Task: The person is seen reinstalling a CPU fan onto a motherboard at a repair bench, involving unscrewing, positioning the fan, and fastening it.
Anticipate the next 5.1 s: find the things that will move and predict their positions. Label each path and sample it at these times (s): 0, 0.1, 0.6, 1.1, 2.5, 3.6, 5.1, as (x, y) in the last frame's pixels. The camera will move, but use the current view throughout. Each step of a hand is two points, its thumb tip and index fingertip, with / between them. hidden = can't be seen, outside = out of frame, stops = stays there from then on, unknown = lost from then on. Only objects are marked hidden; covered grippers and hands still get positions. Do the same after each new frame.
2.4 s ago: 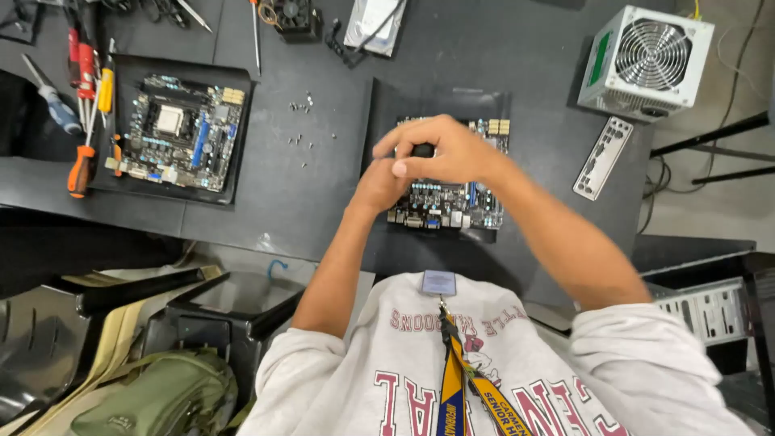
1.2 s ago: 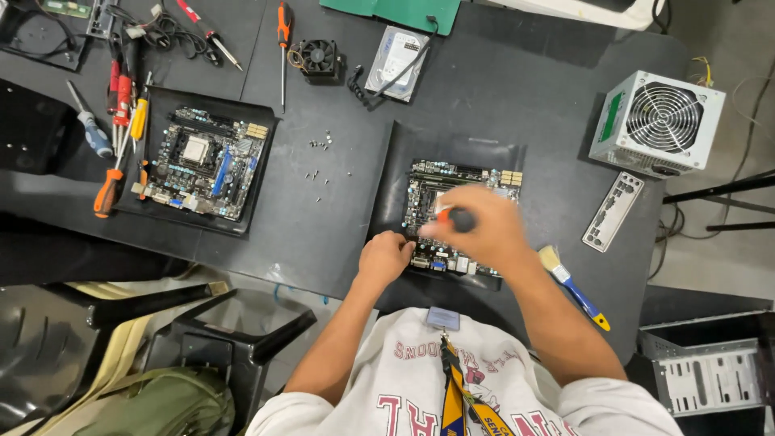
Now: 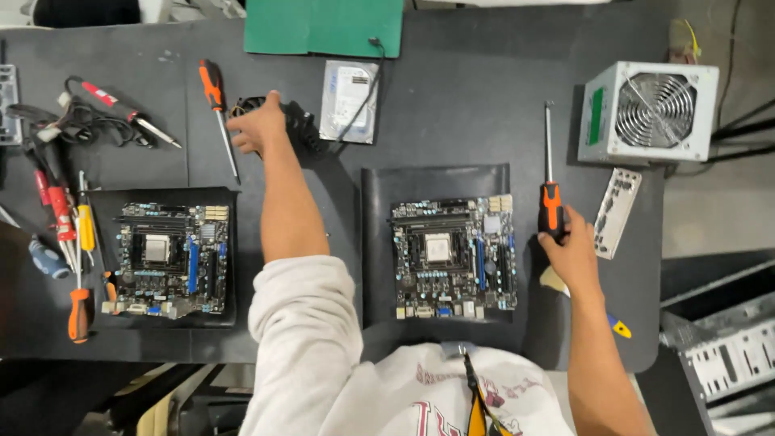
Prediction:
black CPU fan with heatsink: (258, 119) (256, 122) (433, 311) (479, 411) (447, 291) (446, 274) (446, 276)
left hand: (277, 95)/(228, 126) (280, 113)/(228, 122) (421, 300)/(403, 224) (466, 381)/(444, 318) (431, 274)/(414, 245) (407, 246)/(408, 244) (409, 247)/(409, 245)
right hand: (538, 239)/(567, 209) (540, 236)/(567, 212) (535, 262)/(524, 239) (482, 338)/(471, 311) (452, 265)/(456, 236) (462, 264)/(463, 245) (484, 254)/(472, 238)

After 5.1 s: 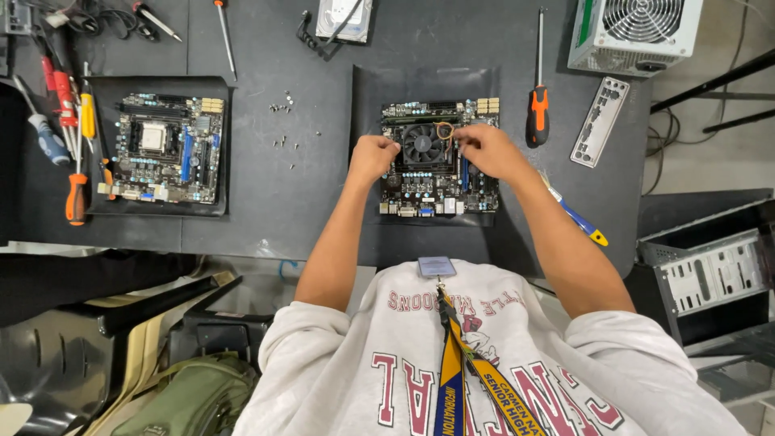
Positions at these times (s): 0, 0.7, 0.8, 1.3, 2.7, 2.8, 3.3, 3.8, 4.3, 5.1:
left hand: (396, 148)/(396, 148) (397, 146)/(395, 148) (398, 145)/(396, 148) (404, 138)/(398, 147) (412, 150)/(394, 148) (413, 149)/(393, 146) (395, 146)/(395, 148) (398, 146)/(397, 151) (400, 146)/(399, 148) (443, 144)/(451, 123)
right hand: (465, 146)/(456, 133) (452, 156)/(456, 150) (452, 156)/(456, 149) (455, 154)/(453, 151) (450, 142)/(451, 155) (451, 142)/(450, 157) (447, 139)/(450, 151) (448, 144)/(449, 145) (455, 143)/(453, 143) (462, 134)/(455, 130)

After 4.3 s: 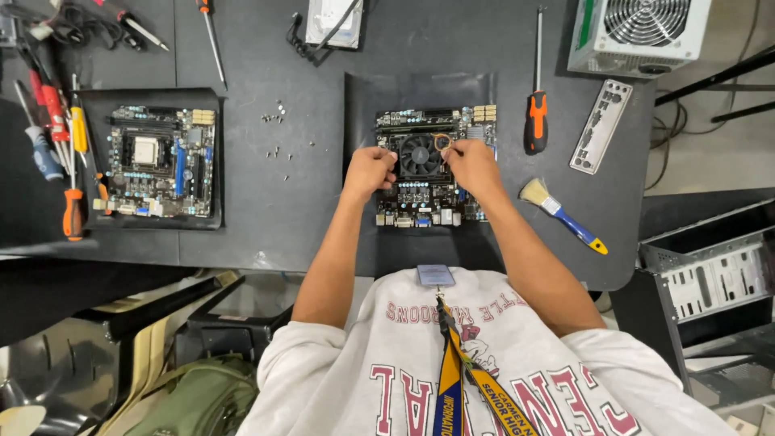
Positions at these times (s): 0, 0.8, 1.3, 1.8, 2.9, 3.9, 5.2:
left hand: (395, 156)/(394, 156) (438, 155)/(445, 133) (444, 160)/(446, 150) (413, 138)/(415, 120) (393, 164)/(394, 150) stops
right hand: (451, 153)/(449, 150) (457, 145)/(451, 139) (467, 154)/(455, 139) (461, 146)/(456, 139) (443, 160)/(445, 155) (437, 159)/(436, 154) (448, 161)/(444, 152)

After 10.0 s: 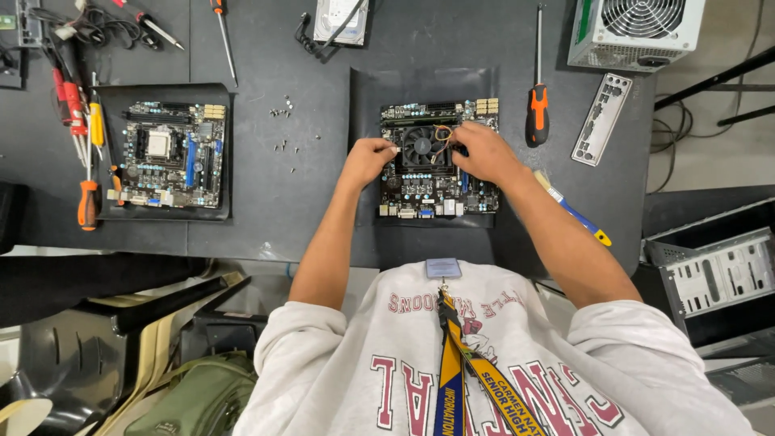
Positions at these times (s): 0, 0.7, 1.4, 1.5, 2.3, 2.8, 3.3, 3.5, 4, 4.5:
left hand: (395, 149)/(397, 148) (414, 145)/(393, 150) (415, 147)/(401, 161) (416, 147)/(399, 158) (419, 150)/(403, 164) (432, 146)/(394, 141) (433, 146)/(395, 144) (433, 145)/(394, 144) (454, 154)/(443, 117) (451, 157)/(445, 123)
right hand: (453, 153)/(455, 145) (454, 156)/(454, 145) (446, 142)/(448, 150) (444, 142)/(448, 151) (450, 145)/(453, 156) (451, 140)/(449, 163) (449, 144)/(448, 156) stops

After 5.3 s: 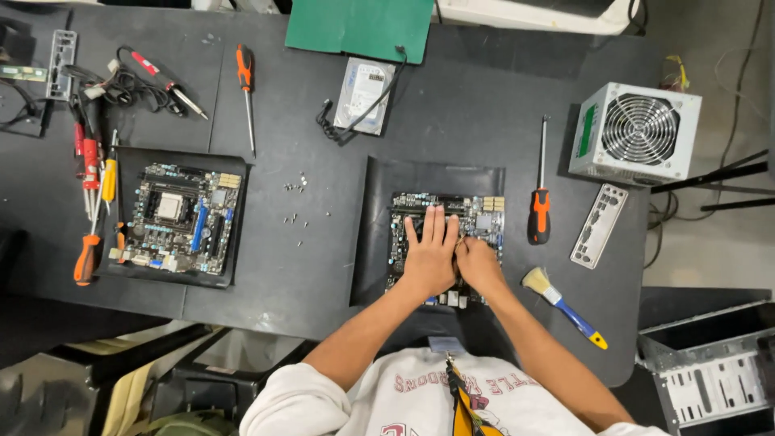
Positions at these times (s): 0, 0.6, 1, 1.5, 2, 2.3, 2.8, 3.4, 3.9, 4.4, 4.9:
right hand: (460, 244)/(459, 250) (460, 241)/(453, 248) (460, 242)/(464, 237) (456, 258)/(457, 245) (466, 223)/(461, 238) (457, 225)/(458, 227) (456, 250)/(458, 253) (455, 271)/(456, 271) (460, 267)/(459, 266) (465, 268)/(462, 263) (462, 269)/(458, 260)

